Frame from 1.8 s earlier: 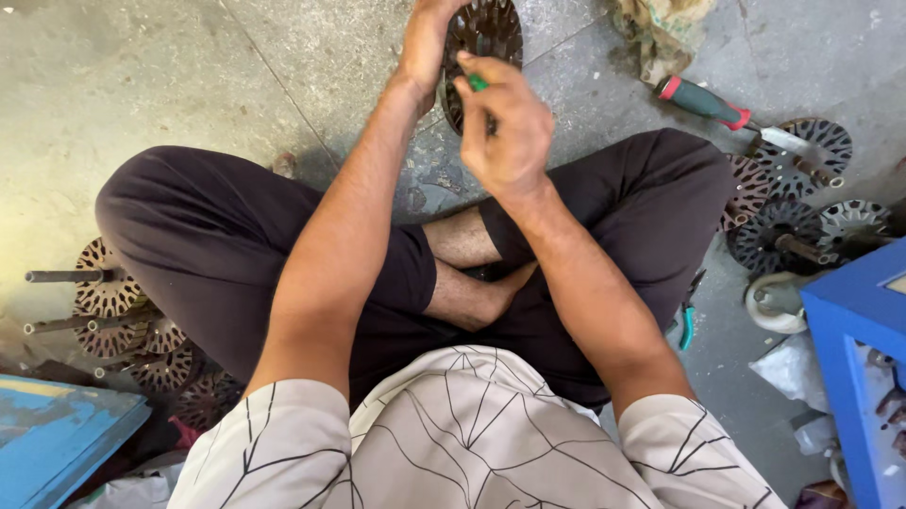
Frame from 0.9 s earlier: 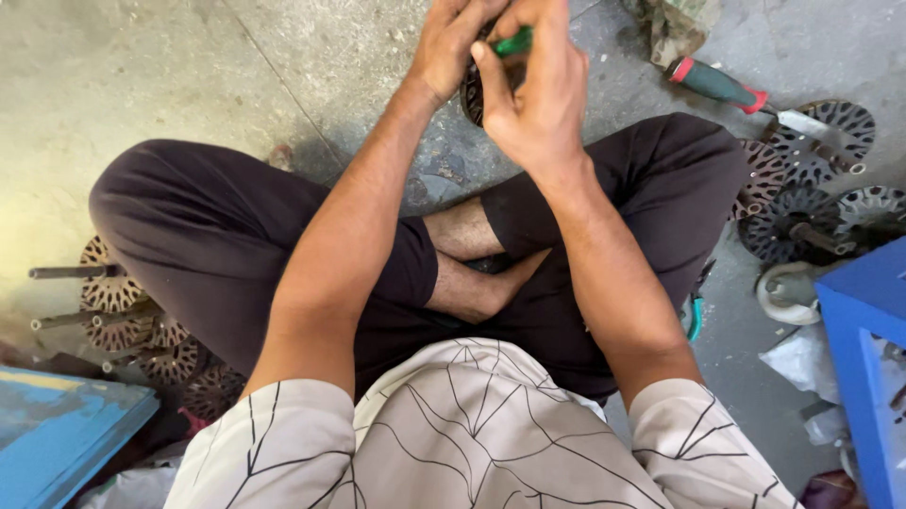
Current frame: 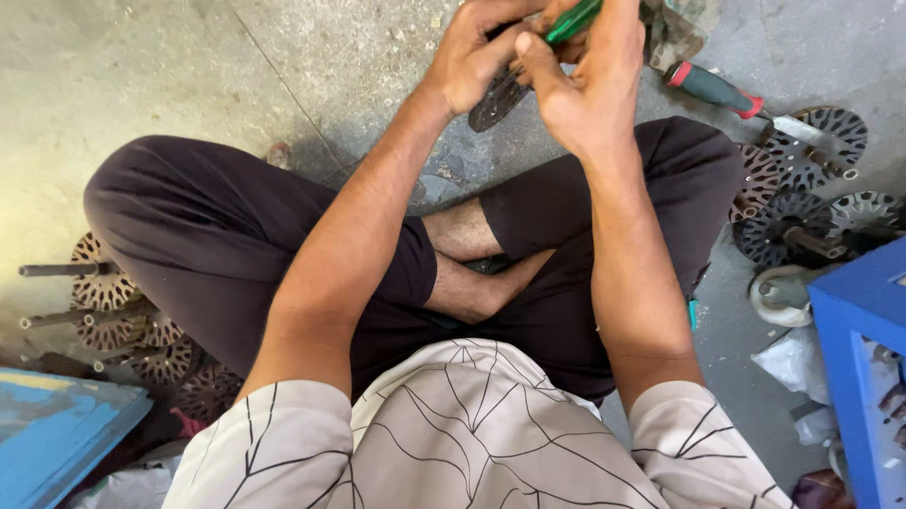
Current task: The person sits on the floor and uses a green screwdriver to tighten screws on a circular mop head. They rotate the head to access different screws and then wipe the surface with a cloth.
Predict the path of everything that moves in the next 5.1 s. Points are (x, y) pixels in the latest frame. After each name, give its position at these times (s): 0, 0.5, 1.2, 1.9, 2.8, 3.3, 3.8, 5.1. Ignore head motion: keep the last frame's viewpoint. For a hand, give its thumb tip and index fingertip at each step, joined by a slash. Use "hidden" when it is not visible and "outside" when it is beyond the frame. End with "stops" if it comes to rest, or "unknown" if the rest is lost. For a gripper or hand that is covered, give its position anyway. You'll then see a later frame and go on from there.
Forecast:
dark slotted metal disc: (507, 78) (512, 69) (489, 65) (470, 67) (460, 62) (458, 77) (447, 87) (450, 63)
green screwdriver: (558, 31) (558, 63) (538, 55) (480, 90) (488, 79) (560, 59) (505, 78) (439, 100)
left hand: (530, 22)/(543, 2) (521, 26)/(537, 11) (485, 15)/(500, 16) (471, 19)/outside outside outside (420, 8)/outside outside/(444, 24)
right hand: (523, 39)/(570, 5) (529, 53)/(591, 24) (503, 37)/(568, 11) (449, 81)/(496, 63) (455, 71)/(512, 39) (523, 50)/(604, 22) (463, 80)/(560, 46) (427, 90)/(465, 114)

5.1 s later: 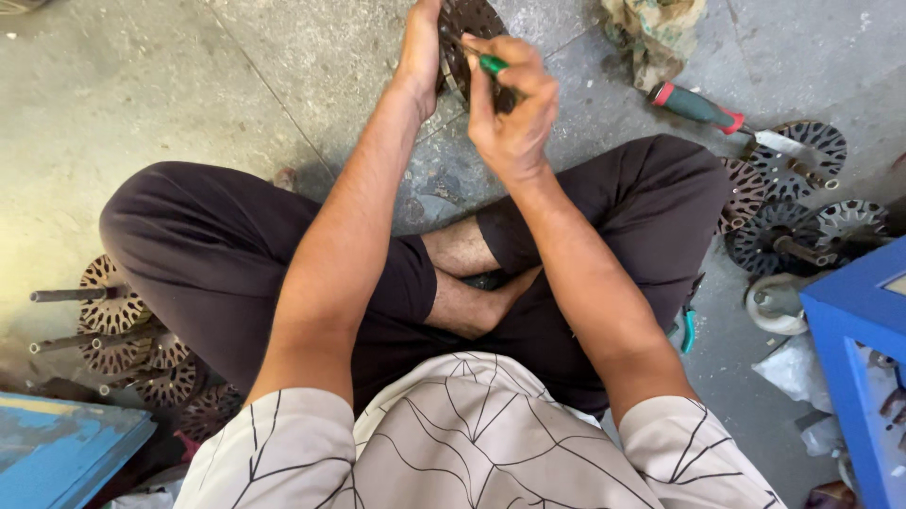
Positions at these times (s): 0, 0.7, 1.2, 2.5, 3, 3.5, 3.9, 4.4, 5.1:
dark slotted metal disc: (474, 49) (495, 65) (491, 81) (482, 95) (485, 92) (494, 105) (497, 117) (495, 135) (481, 106)
green screwdriver: (487, 62) (564, 42) (539, 79) (529, 115) (520, 98) (530, 112) (538, 121) (508, 159) (555, 112)
left hand: outside/(469, 16) (452, 4)/(492, 20) (460, 15)/(496, 35) (442, 35)/(482, 50) (464, 37)/(479, 41) (493, 69)/(497, 71) (503, 84)/(506, 82) (504, 88)/(506, 86) (475, 43)/(506, 16)
right hand: (475, 57)/(510, 70) (533, 44)/(600, 29) (513, 80)/(568, 64) (503, 112)/(563, 119) (496, 96)/(550, 82) (504, 116)/(558, 97) (512, 123)/(581, 88) (501, 157)/(516, 148) (529, 97)/(563, 80)

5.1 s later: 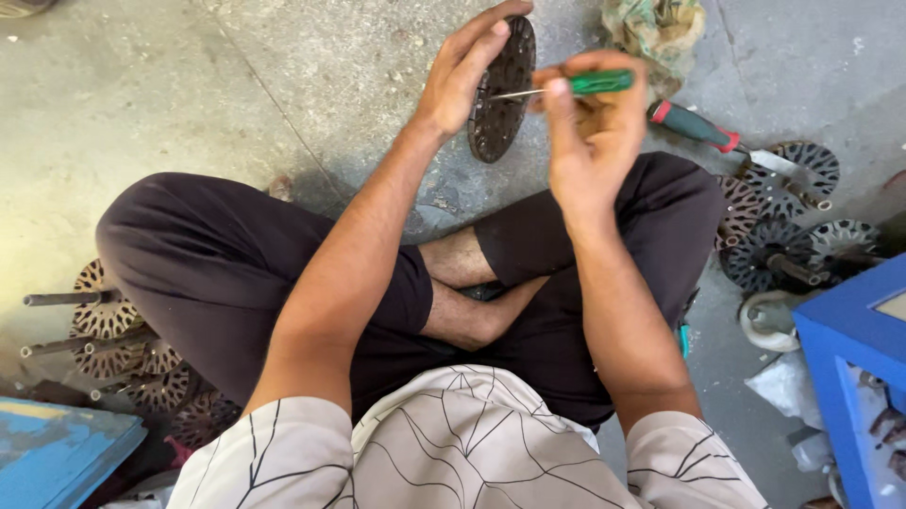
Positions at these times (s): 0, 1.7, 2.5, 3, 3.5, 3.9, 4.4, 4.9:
dark slotted metal disc: (501, 88) (475, 89) (474, 91) (488, 83) (473, 83) (468, 89) (481, 100) (475, 112)
green screwdriver: (569, 86) (506, 96) (521, 91) (558, 84) (497, 92) (490, 107) (541, 90) (525, 91)
left hand: (499, 31)/(525, 10) (441, 34)/(456, 53) (433, 28)/(463, 46) (452, 43)/(461, 48) (446, 34)/(450, 61) (442, 30)/(464, 63) (472, 58)/(473, 72) (471, 71)/(473, 81)
right hand: (548, 73)/(577, 59) (484, 95)/(536, 85) (487, 92)/(551, 81) (518, 84)/(606, 53) (477, 88)/(521, 105) (471, 93)/(510, 128) (504, 92)/(591, 54) (499, 97)/(544, 67)

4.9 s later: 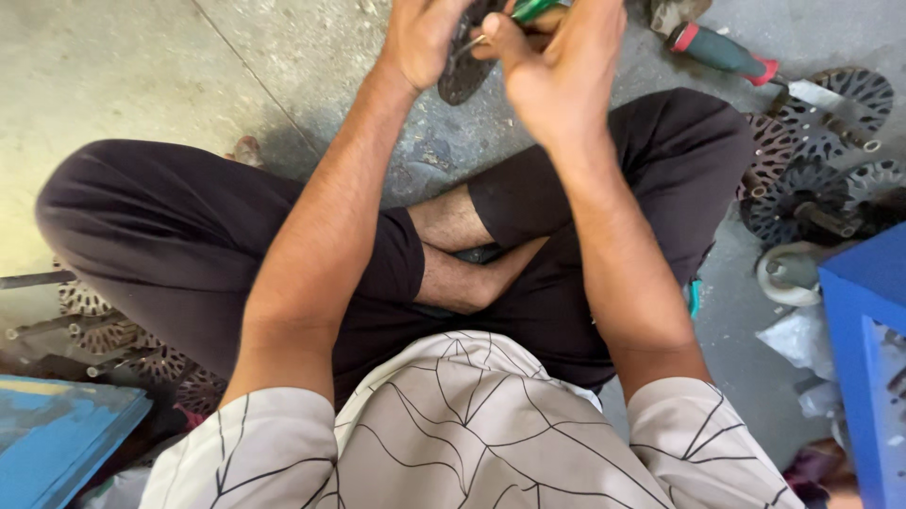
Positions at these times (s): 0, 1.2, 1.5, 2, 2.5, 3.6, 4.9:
dark slotted metal disc: (471, 40) (477, 5) outside (483, 15) outside outside (468, 5)
green screwdriver: (521, 13) (568, 13) (518, 6) outside outside outside outside
left hand: outside/(468, 3) outside outside outside outside outside outside
right hand: (493, 20)/outside (525, 12)/outside (476, 6)/outside (497, 5)/outside outside outside outside

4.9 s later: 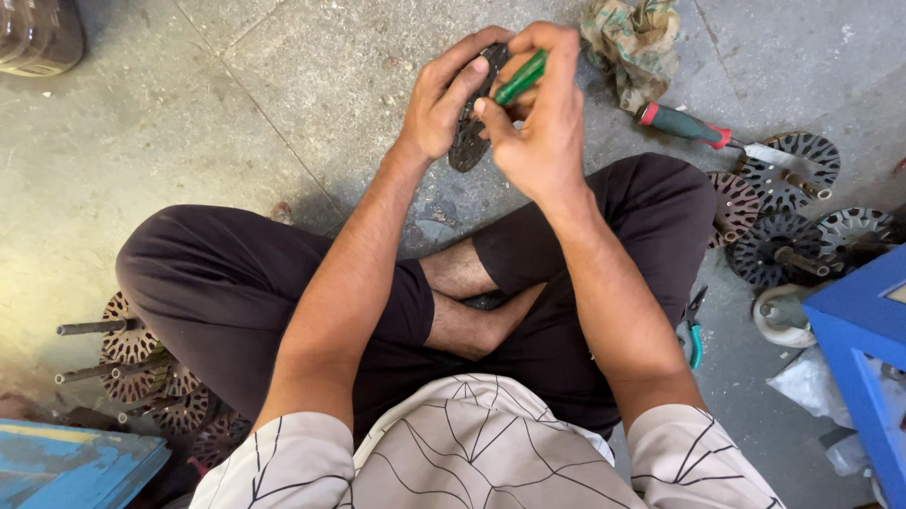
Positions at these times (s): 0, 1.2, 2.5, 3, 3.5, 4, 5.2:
dark slotted metal disc: (478, 107) (479, 91) stops
green screwdriver: (510, 91) (508, 100) (513, 96) (532, 93) (535, 92) (542, 83) (499, 107)
left hand: (481, 65)/(502, 34) (468, 45)/(494, 20) (466, 41)/(492, 17) (460, 43)/(485, 17) (459, 42)/(486, 17) (458, 41)/(483, 16) (470, 41)/(495, 17)
right hand: (483, 101)/(526, 49) (480, 100)/(532, 65) (490, 95)/(544, 58) (505, 88)/(563, 56) (507, 87)/(567, 53) (515, 80)/(578, 56) (495, 109)/(489, 64)

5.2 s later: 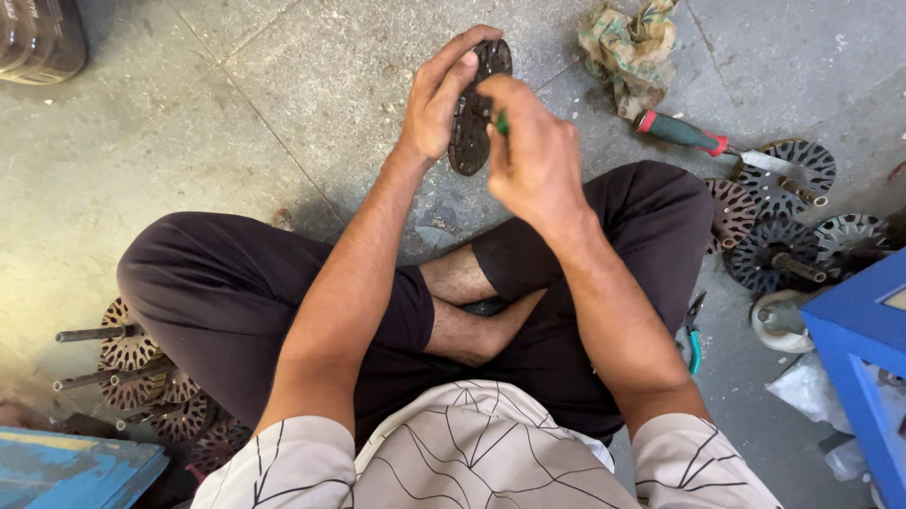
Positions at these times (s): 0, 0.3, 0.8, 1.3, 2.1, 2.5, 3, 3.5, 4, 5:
dark slotted metal disc: (478, 106) (479, 104) (477, 110) (482, 114) (492, 126) (474, 111) (481, 119) (459, 115) (448, 106) (450, 118)
green screwdriver: (501, 124) (537, 97) (517, 110) (507, 116) (517, 139) (508, 110) (519, 103) (520, 101) (498, 100) (464, 114)
left hand: (471, 59)/(496, 35) (470, 59)/(495, 33) (469, 83)/(503, 43) (490, 76)/(516, 55) (495, 89)/(520, 68) (471, 67)/(498, 45) (482, 82)/(508, 55) (449, 63)/(487, 49) (418, 38)/(447, 48) (428, 43)/(449, 67)
right hand: (497, 126)/(491, 82) (508, 98)/(573, 59) (489, 106)/(557, 65) (482, 115)/(528, 83) (492, 135)/(541, 121) (484, 104)/(538, 82) (500, 102)/(543, 60) (498, 100)/(553, 59) (473, 102)/(533, 69) (443, 110)/(477, 106)

